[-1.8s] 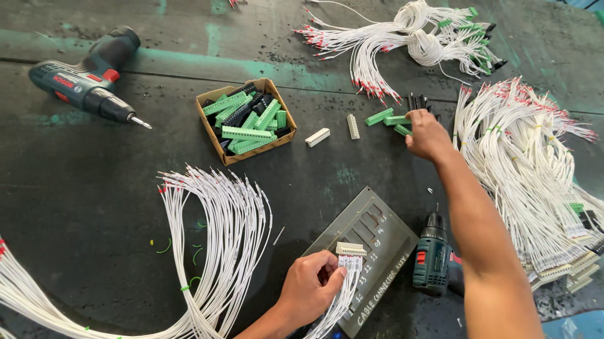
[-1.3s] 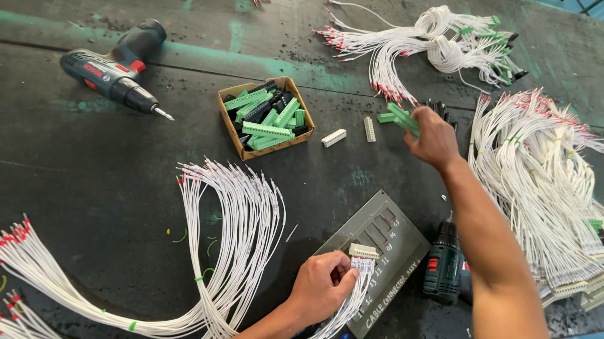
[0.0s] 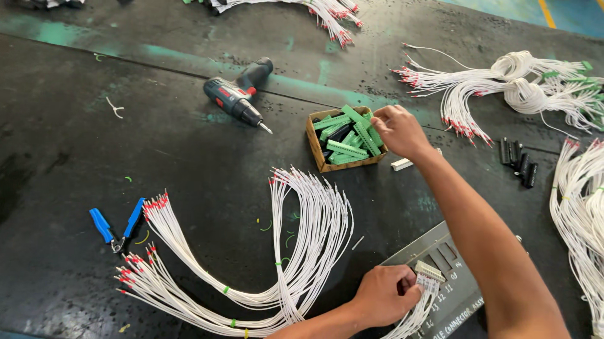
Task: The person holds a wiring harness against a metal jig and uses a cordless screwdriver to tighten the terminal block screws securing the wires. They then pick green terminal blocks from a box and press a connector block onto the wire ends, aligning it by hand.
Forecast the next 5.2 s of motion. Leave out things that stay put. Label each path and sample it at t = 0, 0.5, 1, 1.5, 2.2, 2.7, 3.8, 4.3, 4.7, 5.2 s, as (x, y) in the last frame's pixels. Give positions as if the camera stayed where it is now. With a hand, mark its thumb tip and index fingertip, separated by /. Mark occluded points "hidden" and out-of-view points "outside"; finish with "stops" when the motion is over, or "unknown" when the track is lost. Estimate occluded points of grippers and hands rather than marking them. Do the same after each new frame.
white wire harness with cream terminal block: (427, 284) (425, 285) (418, 284) (405, 287) (401, 293) (408, 287) (433, 283) (426, 287) stops
bunch of black terminal blocks: (523, 164) (523, 164) (523, 164) (518, 150) (500, 155) (496, 171) (333, 131) stops
black terminal block: (504, 151) (504, 151) (504, 151) (504, 151) (504, 151) (504, 151) (504, 151) (487, 154) (408, 124) (326, 123)
left hand: (420, 289)/(411, 290) (419, 291)/(410, 291) (411, 290)/(401, 291) (396, 292)/(386, 293) (389, 298)/(380, 300) (398, 291)/(389, 290) (425, 286)/(416, 287) (417, 291)/(409, 293) (419, 291)/(411, 291) (422, 291)/(412, 291)
right hand: (367, 117)/(372, 113) (358, 114)/(356, 107) (345, 158)/(340, 146) (494, 145)/(517, 140) (487, 163)/(510, 150) (478, 156)/(482, 162) (345, 144)/(336, 121) (474, 153)/(495, 147) (415, 131)/(420, 119) (343, 131)/(339, 123)

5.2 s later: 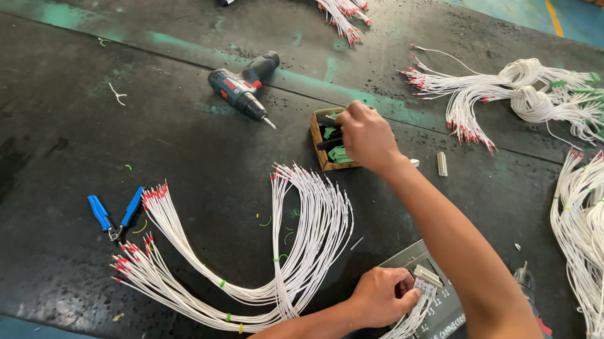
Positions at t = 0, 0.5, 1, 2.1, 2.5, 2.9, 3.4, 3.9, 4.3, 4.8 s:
white wire harness with cream terminal block: (425, 289) (429, 289) (431, 289) (385, 270) (395, 278) (393, 270) (395, 298) (394, 298) (393, 296) (390, 295)
left hand: (418, 294)/(408, 294) (422, 294)/(412, 294) (423, 295)/(413, 294) (375, 274)/(372, 280) (383, 280)/(381, 285) (380, 276)/(381, 283) (379, 293)/(377, 309) (379, 298)/(374, 309) (381, 297)/(372, 305) (381, 297)/(375, 302)
right hand: (347, 129)/(343, 121) (335, 142)/(338, 138) (339, 145)/(339, 132) (474, 324)/(492, 292) (463, 306)/(500, 286) (411, 271)/(401, 251) (411, 290)/(396, 277) (411, 291)/(397, 278) (410, 288)/(398, 275) (408, 287)/(394, 275)

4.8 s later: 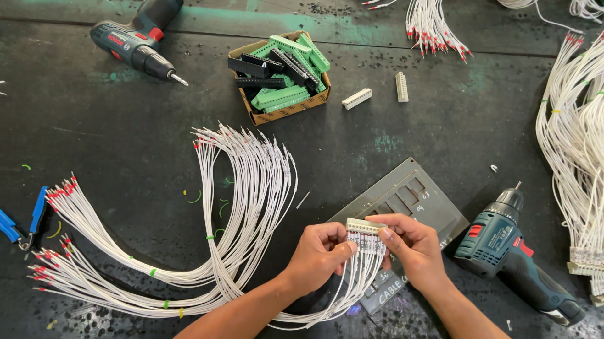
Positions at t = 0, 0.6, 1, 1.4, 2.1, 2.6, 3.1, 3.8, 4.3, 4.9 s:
white wire harness with cream terminal block: (365, 242) (365, 241) (365, 243) (365, 242) (359, 243) (359, 243) (360, 244) (356, 244) stops
left hand: (355, 247)/(349, 252) (356, 246)/(356, 250) (357, 246)/(350, 251) (359, 247)/(362, 248) (359, 247)/(367, 244) (359, 250)/(367, 243) (358, 253)/(365, 244) (360, 251)/(365, 242) (363, 252)/(367, 244) (366, 255)/(369, 252)
right hand: (382, 232)/(370, 221) (380, 231)/(369, 220) (380, 235)/(370, 222) (380, 232)/(370, 220) (379, 233)/(365, 221) (378, 235)/(366, 220) (381, 239)/(369, 222) (377, 237)/(366, 222) stops

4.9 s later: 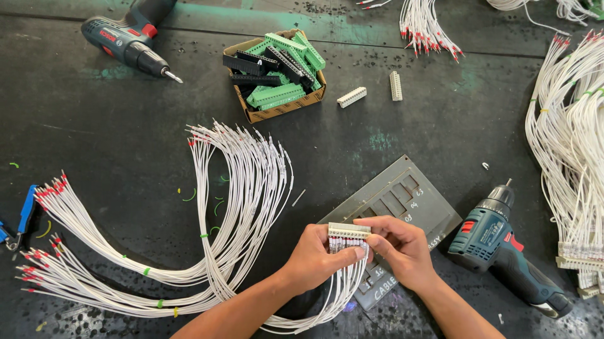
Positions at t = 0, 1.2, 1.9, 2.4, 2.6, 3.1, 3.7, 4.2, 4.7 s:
left hand: (361, 253)/(364, 250) (352, 246)/(355, 242) (351, 246)/(353, 240) (353, 248)/(356, 240) (355, 251)/(359, 242) (341, 239)/(356, 237) (332, 225)/(354, 239) stops
right hand: (369, 238)/(358, 223) (361, 248)/(357, 250) (359, 243)/(362, 251) (369, 233)/(360, 234) (369, 234)/(358, 229) (371, 232)/(358, 221) stops

